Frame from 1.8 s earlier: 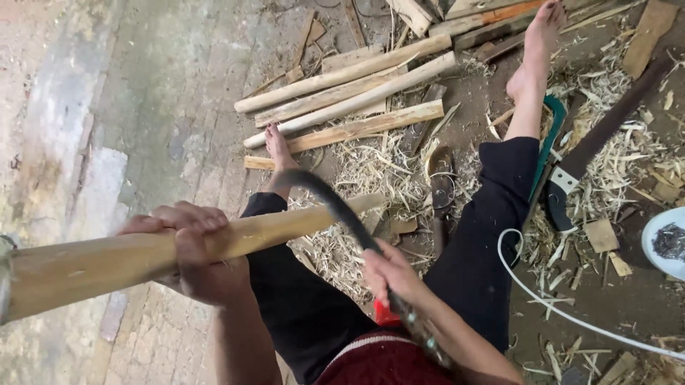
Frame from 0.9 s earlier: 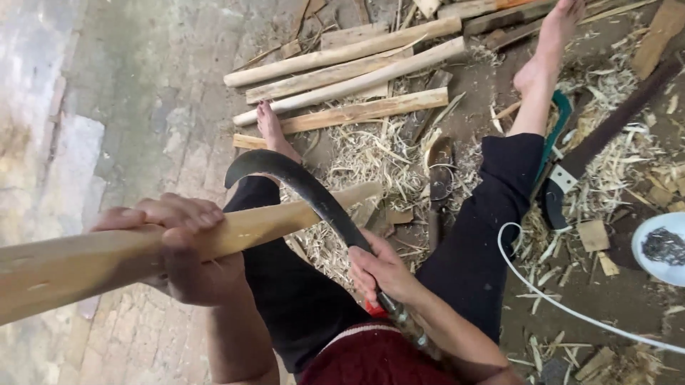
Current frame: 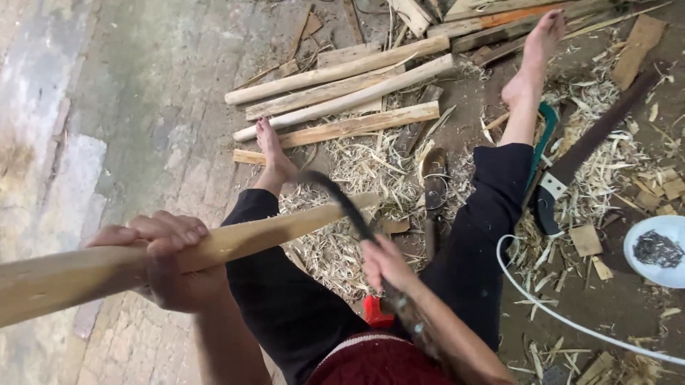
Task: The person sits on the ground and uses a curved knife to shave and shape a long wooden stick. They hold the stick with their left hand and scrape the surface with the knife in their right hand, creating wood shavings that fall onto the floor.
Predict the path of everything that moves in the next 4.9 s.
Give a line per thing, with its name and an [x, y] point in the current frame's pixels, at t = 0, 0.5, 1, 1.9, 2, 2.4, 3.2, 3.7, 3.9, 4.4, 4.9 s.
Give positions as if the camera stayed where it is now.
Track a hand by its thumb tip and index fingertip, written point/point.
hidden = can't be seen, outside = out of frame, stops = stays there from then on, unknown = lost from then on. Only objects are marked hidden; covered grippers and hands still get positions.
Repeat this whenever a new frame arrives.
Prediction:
long peeled wooden stick: [201, 250] [201, 252] [203, 256] [206, 262] [210, 260] [214, 274] [209, 263] [215, 279] [222, 273] [216, 265] [218, 264]
curved knife with long handle: [369, 240] [369, 239] [361, 242] [386, 241] [369, 256] [371, 258] [402, 239] [399, 240] [360, 262] [367, 255] [388, 239]
left hand: [156, 241]/[128, 235] [135, 240]/[98, 245] [144, 257]/[112, 253] [165, 272]/[137, 252] [174, 272]/[149, 254] [170, 301]/[152, 280] [142, 282]/[111, 261] [162, 297]/[135, 295] [160, 301]/[133, 295] [147, 279]/[123, 267] [138, 270]/[115, 261]
right hand: [363, 243]/[355, 239] [362, 244]/[362, 250] [355, 245]/[356, 250] [383, 246]/[386, 256] [364, 263]/[352, 249] [368, 266]/[369, 272] [390, 242]/[390, 248] [390, 242]/[391, 246] [350, 269]/[345, 262] [359, 261]/[351, 247] [380, 238]/[379, 245]

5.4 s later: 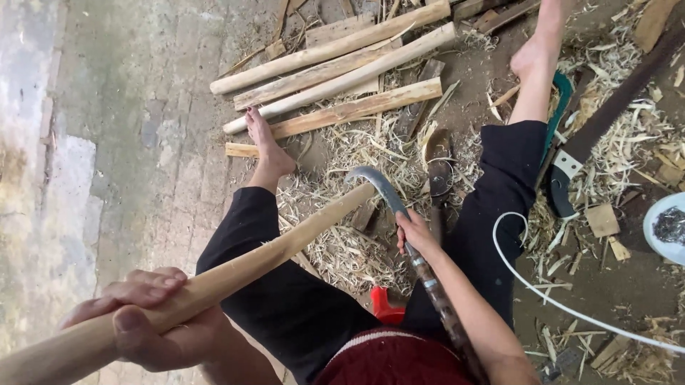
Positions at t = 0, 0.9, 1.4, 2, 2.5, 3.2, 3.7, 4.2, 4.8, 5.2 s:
long peeled wooden stick: [216, 283] [221, 272] [226, 246] [262, 263] [263, 264] [237, 261] [259, 268] [279, 262] [248, 265] [206, 285]
curved knife with long handle: [404, 216] [401, 218] [384, 233] [376, 260] [365, 253] [363, 256] [385, 235] [387, 232] [380, 232] [391, 223]
left hand: [119, 314]/[91, 302] [102, 318]/[85, 294] [92, 267]/[68, 255] [147, 331]/[144, 316] [133, 327]/[131, 311] [84, 299]/[82, 291] [135, 333]/[106, 306] [159, 332]/[150, 311] [169, 326]/[96, 306] [101, 313]/[86, 305]
right hand: [397, 213]/[395, 220] [394, 220]/[393, 223] [384, 242]/[390, 228] [376, 260]/[376, 256] [363, 251]/[365, 251] [359, 259]/[362, 261] [378, 232]/[379, 227] [381, 231]/[384, 244] [374, 231]/[374, 222] [392, 230]/[396, 230]

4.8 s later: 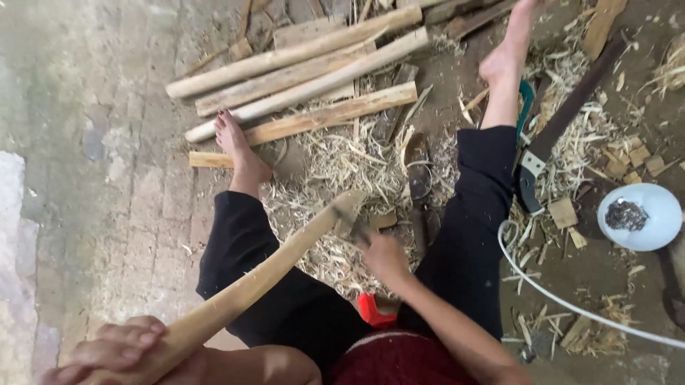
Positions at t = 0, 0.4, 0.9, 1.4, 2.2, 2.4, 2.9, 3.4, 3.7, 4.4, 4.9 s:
long peeled wooden stick: [243, 293] [207, 328] [227, 369] [182, 339] [189, 280] [195, 274] [186, 258] [173, 254] [150, 254] [175, 261] [188, 281]
curved knife with long handle: [363, 237] [372, 227] [372, 215] [375, 213] [375, 214] [351, 237] [369, 215] [368, 219] [379, 227] [364, 260] [364, 245]
left hand: [160, 376]/[67, 369] [86, 384]/[62, 377] outside [136, 337]/[56, 338] [216, 237]/[205, 254] [208, 237]/[200, 250] [193, 224]/[192, 239] [222, 216]/[211, 229] [252, 216]/[228, 229] [243, 236]/[221, 238] [224, 245]/[192, 252]
right hand: [358, 237]/[356, 228] [374, 234]/[377, 233] [371, 221]/[376, 222] [374, 202]/[374, 222] [368, 217]/[372, 228] [342, 244]/[346, 244] [364, 221]/[364, 229] [362, 225]/[369, 229] [380, 231]/[383, 247] [360, 274]/[358, 270] [356, 248]/[364, 266]

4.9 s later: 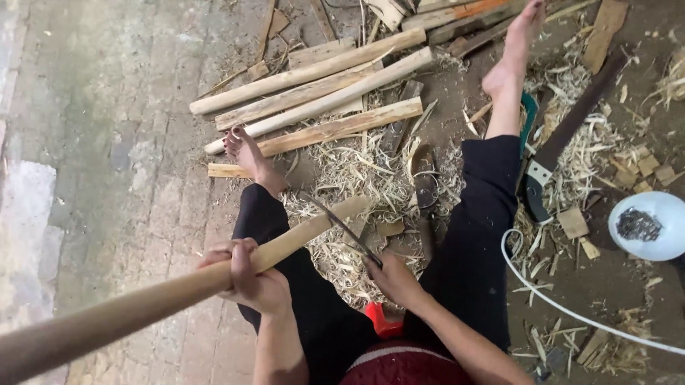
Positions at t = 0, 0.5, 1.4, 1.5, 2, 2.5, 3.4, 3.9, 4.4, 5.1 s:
long peeled wooden stick: [209, 280] [216, 284] [217, 253] [217, 253] [214, 257] [226, 257] [206, 246] [208, 255] [211, 262] [209, 252]
curved knife with long handle: [374, 259] [367, 263] [366, 244] [362, 254] [374, 238] [365, 257] [353, 257] [357, 258] [373, 240] [363, 252]
left hand: [242, 248]/[214, 253] [237, 255]/[223, 265] [221, 227]/[215, 237] [223, 227]/[215, 237] [226, 230]/[216, 240] [228, 230]/[215, 242] [210, 216]/[207, 231] [219, 226]/[211, 239] [230, 233]/[215, 243] [226, 225]/[212, 235]
right hand: [365, 261]/[373, 279] [362, 266]/[363, 269] [359, 251]/[364, 261] [355, 258]/[358, 264] [367, 241]/[370, 257] [358, 264]/[359, 263] [344, 262]/[350, 266] [354, 270]/[354, 265] [368, 251]/[371, 256] [356, 260]/[359, 261]

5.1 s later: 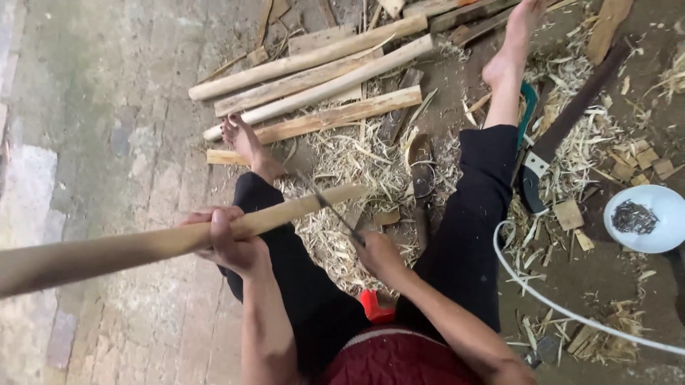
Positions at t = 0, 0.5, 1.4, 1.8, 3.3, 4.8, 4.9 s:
long peeled wooden stick: [198, 236] [196, 241] [198, 250] [198, 251] [194, 249] [183, 245] [189, 242]
curved knife with long handle: [359, 238] [362, 236] [349, 267] [344, 274] [354, 241] [374, 228] [358, 233]
left hand: [215, 210]/[202, 220] [213, 214]/[199, 223] [215, 231]/[184, 229] [210, 241]/[191, 227] [208, 230]/[201, 225] [193, 219]/[203, 221] [190, 214]/[188, 221]
right hand: [352, 247]/[355, 248] [355, 241]/[359, 245] [353, 271]/[349, 257] [344, 284]/[343, 272] [349, 255]/[354, 252] [376, 229]/[379, 235] [355, 245]/[358, 243]

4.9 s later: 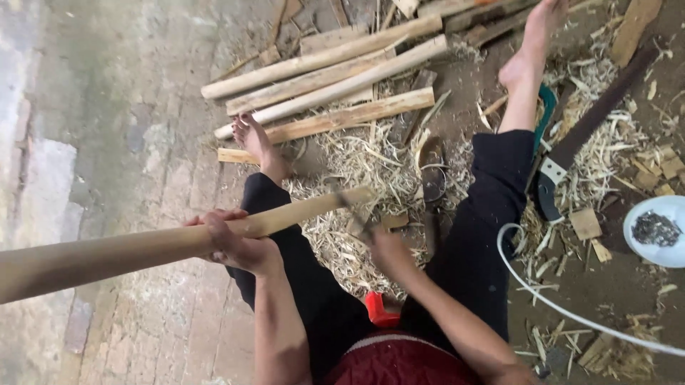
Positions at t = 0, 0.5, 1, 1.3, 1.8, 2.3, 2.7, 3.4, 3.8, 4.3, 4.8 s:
curved knife with long handle: [367, 233] [364, 240] [380, 226] [372, 231] [365, 237] [378, 229] [368, 241] [373, 234] [371, 237] [377, 228] [382, 226]
right hand: [364, 246]/[367, 244] [359, 247]/[362, 245] [378, 228]/[379, 236] [367, 240]/[371, 243] [357, 243]/[359, 243] [376, 235]/[380, 245] [365, 249]/[367, 243] [366, 239]/[369, 240] [364, 244]/[368, 244] [373, 242]/[378, 238] [383, 238]/[386, 244]

